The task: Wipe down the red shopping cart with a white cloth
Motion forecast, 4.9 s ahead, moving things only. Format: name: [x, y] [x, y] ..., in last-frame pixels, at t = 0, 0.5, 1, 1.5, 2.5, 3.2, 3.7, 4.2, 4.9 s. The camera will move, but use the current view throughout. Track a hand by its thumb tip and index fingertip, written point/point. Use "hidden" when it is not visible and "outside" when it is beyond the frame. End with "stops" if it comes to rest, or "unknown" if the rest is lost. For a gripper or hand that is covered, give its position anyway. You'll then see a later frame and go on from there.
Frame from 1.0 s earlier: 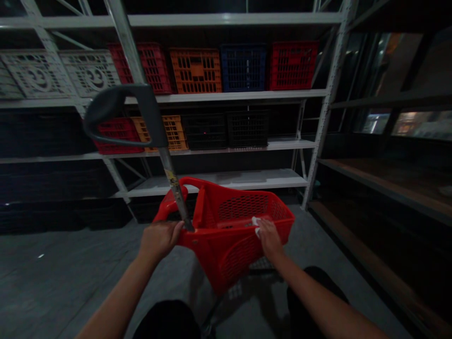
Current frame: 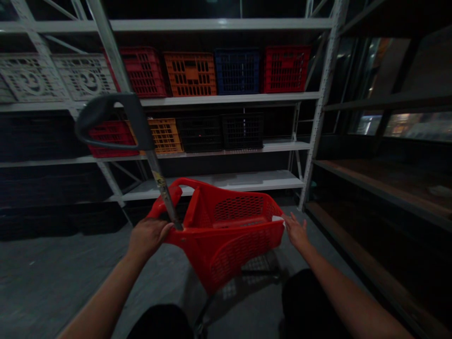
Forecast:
white cloth: [280, 220] [271, 221] [220, 294] [241, 312] [225, 297] [208, 297] [203, 284] [228, 218] [208, 228]
left hand: [172, 226]/[167, 229] [166, 222]/[154, 212] [220, 283]/[218, 285] [235, 321]/[236, 305] [218, 289]/[215, 291] [200, 278]/[197, 280] [199, 272]/[204, 272] [159, 226]/[162, 219] [169, 220]/[166, 225]
right hand: [286, 224]/[280, 217] [276, 233]/[271, 224] [238, 290]/[227, 279] [224, 213]/[226, 216] [222, 303]/[213, 287] [224, 282]/[219, 279] [215, 278]/[207, 271] [234, 234]/[225, 216] [212, 238]/[205, 224]

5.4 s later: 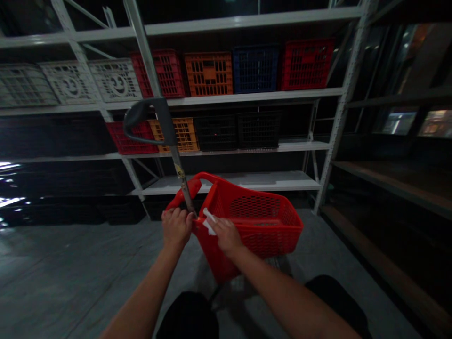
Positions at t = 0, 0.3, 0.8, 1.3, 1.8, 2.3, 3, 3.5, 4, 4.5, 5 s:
red shopping cart: [237, 225] [236, 226] [235, 226] [231, 226] [226, 223] [224, 221] [222, 222] [222, 221] [223, 224] [220, 227] [225, 225]
white cloth: [210, 221] [268, 226] [211, 215] [285, 232] [245, 232] [276, 236] [274, 233] [248, 255] [266, 233] [242, 254] [272, 216]
left hand: [192, 214]/[188, 218] [191, 213]/[188, 218] [189, 213]/[185, 216] [183, 209]/[176, 203] [243, 231]/[241, 230] [227, 231]/[227, 232] [219, 227]/[218, 230] [212, 225]/[212, 227] [246, 246]/[240, 244] [243, 271]/[237, 275] [233, 273]/[225, 276]
right hand: [216, 231]/[206, 219] [272, 233]/[261, 221] [215, 228]/[210, 214] [290, 239]/[281, 230] [251, 243]/[245, 233] [286, 240]/[274, 235] [282, 242]/[271, 236] [256, 282]/[246, 271] [273, 244]/[263, 234] [250, 278]/[240, 268] [276, 237]/[265, 227]

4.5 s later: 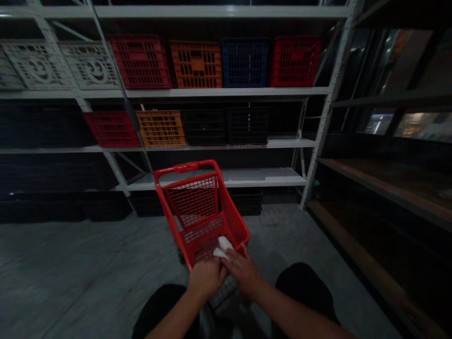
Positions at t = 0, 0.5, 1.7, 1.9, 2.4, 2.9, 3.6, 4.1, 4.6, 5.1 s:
white cloth: [223, 248] [255, 210] [229, 248] [232, 227] [223, 265] [231, 232] [232, 234] [210, 260] [234, 208] [211, 239]
left hand: [224, 264]/[219, 267] [214, 266]/[207, 269] [209, 262]/[210, 269] [211, 264]/[210, 269] [208, 264]/[207, 270] [206, 265]/[206, 268] [205, 269]/[204, 272] [193, 271]/[191, 277] [177, 270]/[175, 281] [197, 263]/[190, 266]
right hand: [230, 270]/[220, 261] [258, 231]/[248, 221] [233, 259]/[221, 254] [236, 228]/[229, 226] [228, 286]/[216, 285] [237, 240]/[227, 232] [242, 240]/[230, 232] [216, 286]/[203, 277] [236, 215]/[229, 208] [215, 245]/[206, 235]

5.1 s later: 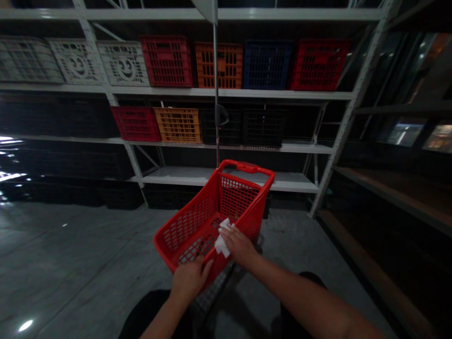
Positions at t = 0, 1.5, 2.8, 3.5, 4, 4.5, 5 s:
red shopping cart: [218, 226] [223, 230] [227, 225] stops
white cloth: [224, 237] [288, 201] hidden [284, 216] [262, 218] [271, 226] [263, 223]
left hand: [210, 260]/[202, 262] [197, 238]/[195, 246] [237, 228]/[229, 234] [235, 229]/[227, 234] [230, 227]/[223, 233] [218, 228]/[213, 235] [229, 228]/[236, 224]
right hand: [228, 244]/[219, 233] [291, 209]/[282, 196] unknown

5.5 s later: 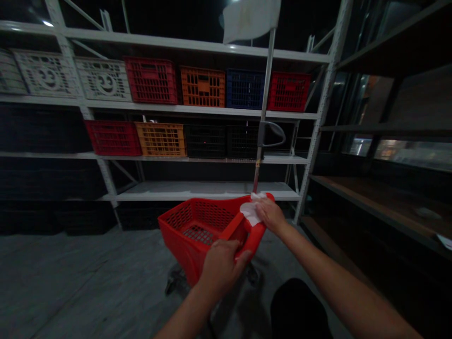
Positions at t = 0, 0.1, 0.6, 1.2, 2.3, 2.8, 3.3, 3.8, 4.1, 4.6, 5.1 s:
red shopping cart: [212, 237] [212, 237] [213, 237] [213, 233] [221, 229] [220, 229] [220, 233] [213, 232] [214, 230] [212, 230] [218, 229]
white cloth: [251, 210] [248, 216] [251, 205] [235, 226] [240, 234] [263, 201] [256, 208] [247, 215] [248, 215] [250, 215] [247, 226]
left hand: [247, 250]/[241, 251] [248, 251]/[240, 256] [244, 249]/[235, 258] [225, 245]/[220, 253] [226, 236]/[222, 247] [218, 242]/[211, 255] [211, 230]/[206, 231] [209, 221]/[195, 223] [211, 218]/[197, 220] [202, 220]/[192, 219] [217, 221]/[204, 222]
right hand: [257, 207]/[250, 206] [251, 219]/[243, 217] [255, 203]/[255, 208] [232, 234]/[229, 236] [233, 254]/[243, 234] [265, 204]/[262, 200] unknown

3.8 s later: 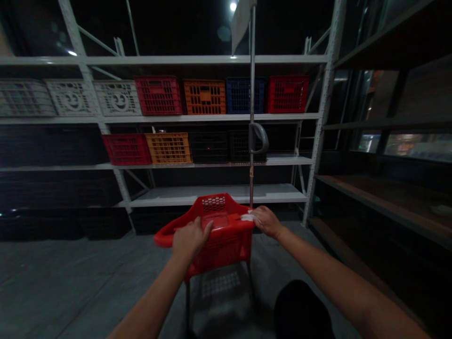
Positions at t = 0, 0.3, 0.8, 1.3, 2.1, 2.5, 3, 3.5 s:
red shopping cart: [215, 233] [217, 231] [215, 231] [220, 230] [219, 232] [221, 232] [228, 237] [242, 236]
white cloth: [248, 217] [249, 216] [251, 216] [248, 226] [261, 218] [256, 200] [235, 230] [221, 181]
left hand: [211, 222]/[199, 225] [213, 219]/[201, 222] [205, 222]/[197, 222] [219, 222]/[208, 224] [202, 225]/[196, 221] [207, 227]/[207, 217] [227, 233]/[222, 245] [221, 225]/[216, 234]
right hand: [252, 220]/[245, 217] [243, 215]/[243, 219] [254, 220]/[247, 213] [237, 241]/[244, 224] [263, 219]/[255, 217] [261, 199]/[251, 199] [241, 210]/[235, 219] [230, 168]/[223, 177]

